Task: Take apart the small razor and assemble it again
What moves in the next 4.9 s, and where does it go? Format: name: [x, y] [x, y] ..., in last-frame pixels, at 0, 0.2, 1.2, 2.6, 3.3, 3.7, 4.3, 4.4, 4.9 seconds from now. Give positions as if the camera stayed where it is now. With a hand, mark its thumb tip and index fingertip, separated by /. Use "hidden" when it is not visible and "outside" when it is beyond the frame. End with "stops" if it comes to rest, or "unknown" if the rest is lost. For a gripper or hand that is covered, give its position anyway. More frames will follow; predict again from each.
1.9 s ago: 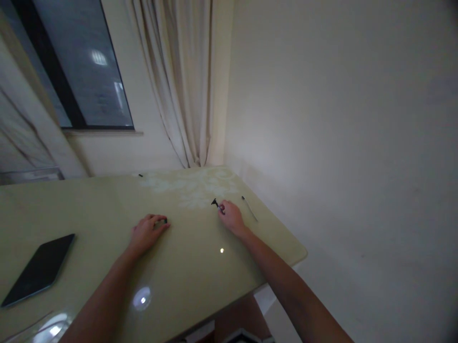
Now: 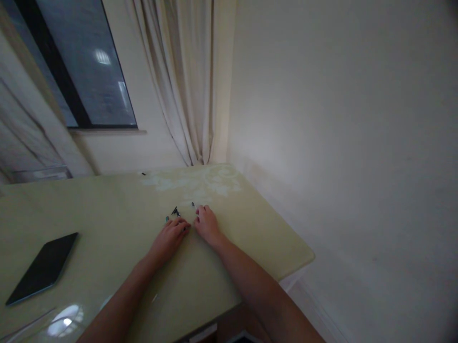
black and silver razor handle: [178, 216] [179, 217] [201, 225] [239, 199] [214, 215] [208, 222] [206, 216] [207, 216] [206, 219]
small dark razor cartridge: [167, 219] [167, 219] [167, 219] [167, 219] [171, 219] [195, 218] stops
small dark razor cartridge: [175, 211] [175, 210] [188, 218] hidden [233, 208] stops
left hand: [186, 229]/[191, 228] [186, 229]/[189, 230] [189, 224]/[188, 210] [225, 216]/[224, 205] [177, 218]/[173, 214] [200, 223]/[198, 212] [193, 215]/[197, 213] [195, 215]/[198, 218] [195, 220]/[199, 218]
right hand: [197, 218]/[194, 213] [195, 220]/[193, 214] [193, 221]/[191, 225] [242, 187]/[236, 189] [205, 206]/[204, 209] [196, 221]/[195, 222] [193, 221]/[196, 219] [195, 221]/[198, 219] [197, 222]/[197, 222]

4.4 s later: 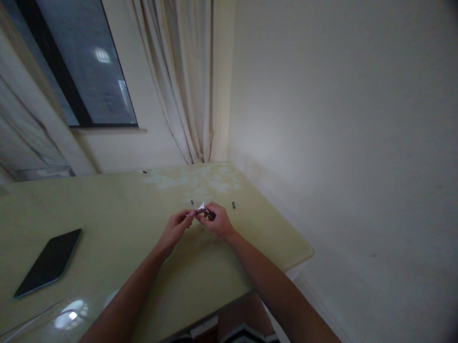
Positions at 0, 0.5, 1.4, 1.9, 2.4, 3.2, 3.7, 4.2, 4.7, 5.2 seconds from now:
black and silver razor handle: [208, 212] [206, 216] [205, 216] [206, 216] [206, 215] [207, 209] [243, 201] [244, 205] stops
white toothbrush with dark bristles: [194, 206] [194, 206] [194, 206] [194, 206] [194, 206] [194, 206] [199, 214] [228, 195] [254, 190] [208, 210]
small dark razor cartridge: [195, 212] [195, 215] [193, 213] [193, 213] [195, 213] [195, 207] [238, 196] stops
small dark razor cartridge: [233, 205] [233, 205] [233, 205] [233, 205] [233, 205] [233, 205] [233, 205] [232, 206] [230, 206] [198, 216]
left hand: [196, 212]/[199, 215] [196, 217]/[200, 215] [194, 217]/[194, 209] [195, 218]/[194, 210] [197, 218]/[196, 210] [188, 210]/[188, 205] [201, 222]/[195, 231] [218, 214]/[216, 220] [231, 209]/[229, 205] [200, 220]/[195, 214]
right hand: [195, 218]/[199, 216] [198, 219]/[198, 218] [197, 217]/[193, 216] [198, 217]/[194, 217] [197, 216]/[195, 219] [202, 210]/[200, 211] [242, 200]/[241, 203] [219, 191]/[215, 201] [246, 188]/[240, 192] [199, 213]/[200, 223]

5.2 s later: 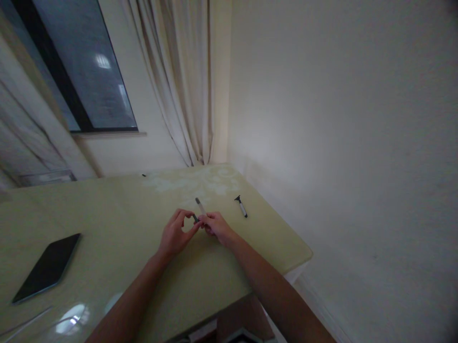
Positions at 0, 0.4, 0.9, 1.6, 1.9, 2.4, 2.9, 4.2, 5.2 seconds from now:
small dark razor cartridge: [195, 219] [197, 219] [199, 220] [199, 220] [203, 220] [203, 225] [201, 222] [188, 211] [190, 210]
left hand: [198, 222]/[192, 217] [202, 224]/[198, 216] [203, 225]/[199, 215] [203, 224]/[198, 215] [202, 223]/[201, 220] [203, 226]/[202, 223] [203, 225]/[205, 215] [190, 215]/[191, 205] [191, 215]/[192, 205]
right hand: [196, 216]/[198, 226] [200, 217]/[200, 224] [201, 218]/[205, 221] [202, 219]/[204, 221] [204, 216]/[208, 218] [204, 218]/[206, 219] [202, 213]/[203, 221] [201, 216]/[201, 221] [204, 214]/[206, 222]

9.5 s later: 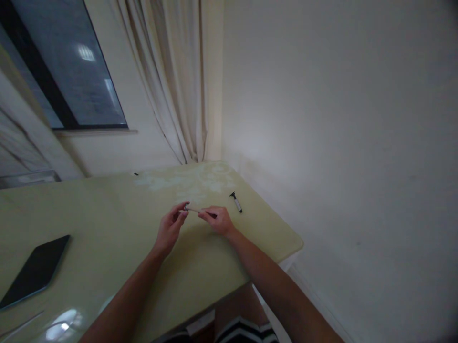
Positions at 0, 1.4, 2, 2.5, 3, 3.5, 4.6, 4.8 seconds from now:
black and silver razor handle: [237, 203] [237, 203] [237, 203] [237, 203] [237, 203] [237, 203] [180, 216] [180, 216]
white toothbrush with dark bristles: [201, 212] [246, 196] [246, 197] [246, 198] [248, 198] [244, 197] stops
small dark razor cartridge: [232, 194] [232, 194] [232, 194] [232, 194] [232, 194] [232, 194] [173, 207] [173, 207]
small dark razor cartridge: [186, 208] [223, 209] [227, 209] [226, 207] [226, 206] [208, 211] [162, 218] [161, 218]
left hand: [188, 210]/[188, 202] [226, 200]/[224, 207] [229, 214]/[229, 208] [227, 212]/[226, 207] [227, 209]/[224, 204] [208, 213]/[206, 211] [164, 220]/[162, 216] [163, 220]/[161, 217]
right hand: [197, 213]/[198, 215] [240, 200]/[240, 201] [241, 201]/[241, 201] [241, 199]/[241, 196] [246, 200]/[245, 196] [236, 197]/[238, 200] [203, 200]/[205, 200] [238, 198]/[237, 193]

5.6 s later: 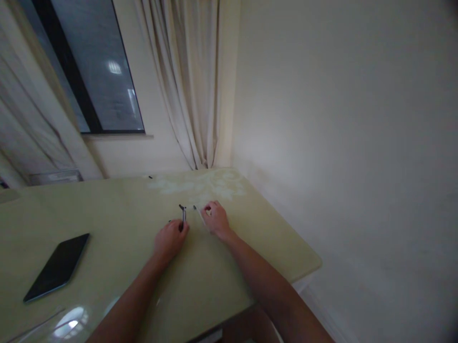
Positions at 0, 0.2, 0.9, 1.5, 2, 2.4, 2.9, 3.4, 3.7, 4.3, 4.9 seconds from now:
black and silver razor handle: [184, 218] [203, 220] [213, 235] [239, 210] [243, 210] [218, 215] [219, 228] [219, 229] [215, 224] [208, 228] [208, 228]
small dark razor cartridge: [182, 207] [205, 204] [200, 226] [223, 222] [235, 216] [245, 212] stops
small dark razor cartridge: [172, 224] [172, 224] [172, 224] [172, 224] [172, 224] [171, 225] [201, 224] [205, 230] [201, 225] stops
left hand: [186, 222]/[182, 234] [202, 232]/[197, 240] [203, 232]/[203, 221] [224, 228]/[224, 216] [229, 217]/[227, 208] [169, 227]/[164, 221] [200, 228]/[201, 218] [206, 233]/[206, 223] [202, 228]/[202, 220] stops
right hand: [202, 210]/[205, 211] [201, 207]/[202, 219] [205, 224]/[208, 235] [242, 193]/[236, 202] [247, 194]/[239, 201] [219, 206]/[210, 215] [207, 221]/[205, 226] [207, 226]/[207, 230] [208, 221]/[206, 230] [210, 222]/[204, 236] [207, 225]/[212, 240]

